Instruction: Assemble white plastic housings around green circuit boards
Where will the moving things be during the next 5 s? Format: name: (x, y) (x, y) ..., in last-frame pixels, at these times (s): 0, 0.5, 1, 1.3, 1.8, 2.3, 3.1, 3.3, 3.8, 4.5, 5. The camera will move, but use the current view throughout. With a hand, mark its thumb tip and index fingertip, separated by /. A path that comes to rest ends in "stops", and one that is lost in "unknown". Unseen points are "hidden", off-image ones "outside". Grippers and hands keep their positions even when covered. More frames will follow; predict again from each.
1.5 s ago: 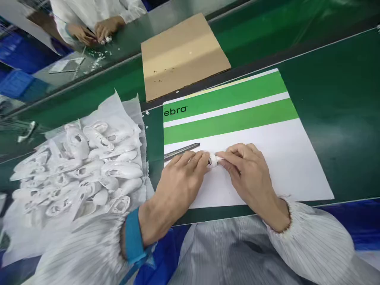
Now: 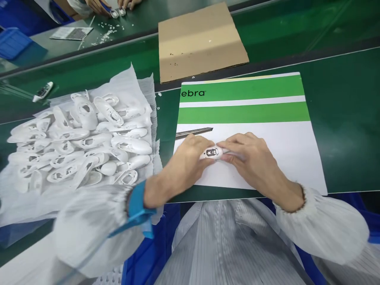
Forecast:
white plastic thermometer housing: (212, 153) (216, 159) (214, 158) (214, 158) (216, 156) (212, 166) (231, 155) (230, 153) (220, 154) (227, 151) (233, 153)
left hand: (215, 157)/(216, 147) (211, 160)/(213, 163) (222, 139)/(222, 136) (220, 134)/(221, 137) (219, 141)/(215, 149) (214, 168)/(214, 160) (244, 164)/(238, 150) (239, 159)/(235, 146) (217, 156)/(219, 145) (232, 131)/(229, 140) (234, 163)/(231, 146)
right hand: (221, 154)/(216, 145) (224, 153)/(224, 160) (226, 157)/(217, 156) (226, 157)/(216, 151) (218, 158)/(215, 151) (222, 166)/(218, 160) (244, 146)/(250, 169) (245, 144)/(251, 168) (231, 157)/(229, 145) (235, 150)/(226, 144) (250, 155)/(241, 143)

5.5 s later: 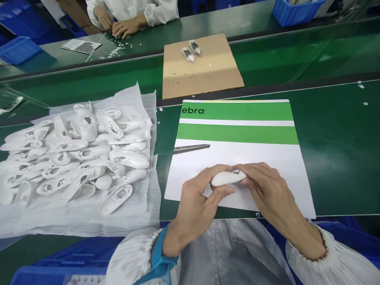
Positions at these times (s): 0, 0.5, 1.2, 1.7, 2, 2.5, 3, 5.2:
white plastic thermometer housing: (229, 177) (228, 183) (220, 174) (220, 178) (233, 183) (219, 197) (218, 189) (366, 46)
left hand: (234, 185)/(233, 168) (240, 194)/(240, 172) (233, 160)/(231, 155) (226, 155)/(225, 159) (236, 188)/(231, 179) (206, 176)/(210, 180) (204, 172)/(202, 191) (193, 169)/(193, 158)
right hand: (245, 177)/(235, 167) (244, 176)/(232, 166) (224, 181)/(221, 169) (222, 178)/(220, 166) (241, 179)/(240, 169) (245, 185)/(233, 178) (245, 170)/(231, 177) (227, 73)/(226, 68)

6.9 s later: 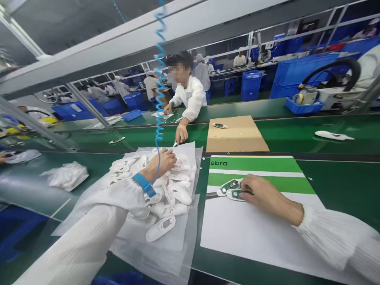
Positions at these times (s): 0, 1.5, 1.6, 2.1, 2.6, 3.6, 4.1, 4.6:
green circuit board in white shell: (237, 195) (247, 221) (247, 222) (245, 220) (249, 224) (252, 223) (252, 224) (251, 221)
white plastic housing cover: hidden (248, 200) (247, 198) (226, 194) (244, 212) (255, 220) stops
left hand: (179, 163)/(175, 166) (244, 207)/(247, 207) (244, 205)/(246, 202) (225, 204)/(224, 200) (243, 220)/(246, 213) (254, 226)/(260, 217) (256, 223)/(258, 222) (260, 232)/(259, 209)
right hand: (244, 193)/(247, 194) (277, 229)/(268, 221) (284, 232)/(274, 224) (268, 231)/(262, 221) (270, 229)/(263, 222) (267, 226)/(263, 221) (268, 223)/(263, 223) (254, 219)/(250, 209)

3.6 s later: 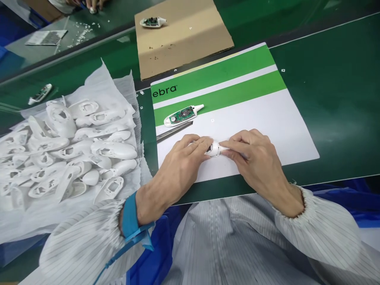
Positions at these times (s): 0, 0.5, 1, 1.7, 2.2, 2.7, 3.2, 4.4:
green circuit board in white shell: (211, 151) (211, 153) (210, 150) (209, 148) (218, 146) (214, 159) (213, 160) (230, 153)
white plastic housing cover: (211, 148) (211, 149) (209, 148) (206, 145) (214, 143) (211, 156) (211, 157) (225, 152)
left hand: (209, 155)/(216, 143) (212, 151)/(214, 149) (216, 158)/(214, 135) (206, 152)/(208, 140) (207, 155)/(210, 154) (210, 131)/(213, 128) (216, 163)/(207, 152) (217, 158)/(205, 143)
right hand: (224, 150)/(220, 146) (225, 146)/(220, 148) (209, 148)/(205, 138) (219, 141)/(209, 137) (211, 147)/(211, 148) (211, 154)/(208, 144) (222, 155)/(218, 150) (217, 146)/(213, 140)

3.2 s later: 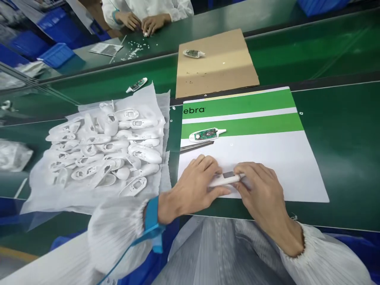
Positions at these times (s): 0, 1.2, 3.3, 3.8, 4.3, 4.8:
green circuit board in white shell: (226, 180) (242, 177) (347, 59) stops
white plastic housing cover: (226, 178) (238, 175) (353, 56) stops
green circuit board in white shell: (194, 54) (194, 54) (203, 121) (223, 164) (219, 163) (219, 161)
green circuit board in white shell: hidden hidden (192, 128) (200, 127) stops
white plastic housing cover: hidden hidden hidden hidden (204, 171) (189, 160)
left hand: (231, 185)/(223, 173) (236, 184)/(227, 168) (196, 180)/(199, 175) (145, 139)/(142, 141) (192, 172)/(200, 167) (192, 169)/(189, 166)
right hand: (236, 178)/(234, 174) (235, 171)/(231, 164) (201, 120)/(208, 117) (231, 172)/(228, 158) (233, 164)/(232, 159) (234, 167)/(233, 157)

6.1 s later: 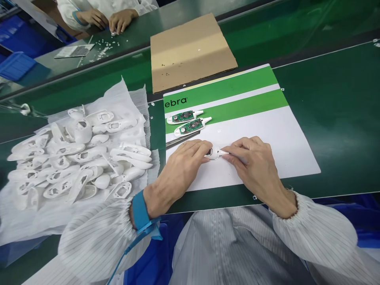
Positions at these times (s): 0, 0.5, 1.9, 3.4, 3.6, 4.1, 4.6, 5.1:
green circuit board in white shell: (213, 154) (215, 151) (201, 166) (201, 159) (195, 171) (193, 160) (257, 17) (264, 13)
white plastic housing cover: (211, 152) (214, 149) (201, 164) (201, 157) (195, 169) (192, 158) (257, 15) (264, 12)
left hand: (208, 157)/(214, 148) (211, 156)/(214, 149) (208, 163)/(210, 150) (213, 151)/(210, 151) (208, 175)/(205, 163) (205, 176)/(200, 156) (195, 174)/(196, 152) (138, 159)/(130, 157)
right hand: (225, 153)/(220, 151) (224, 152)/(220, 151) (217, 158)/(210, 149) (212, 164)/(210, 156) (216, 168)/(214, 162) (216, 159)/(213, 152) (252, 25)/(265, 28) (192, 115)/(194, 109)

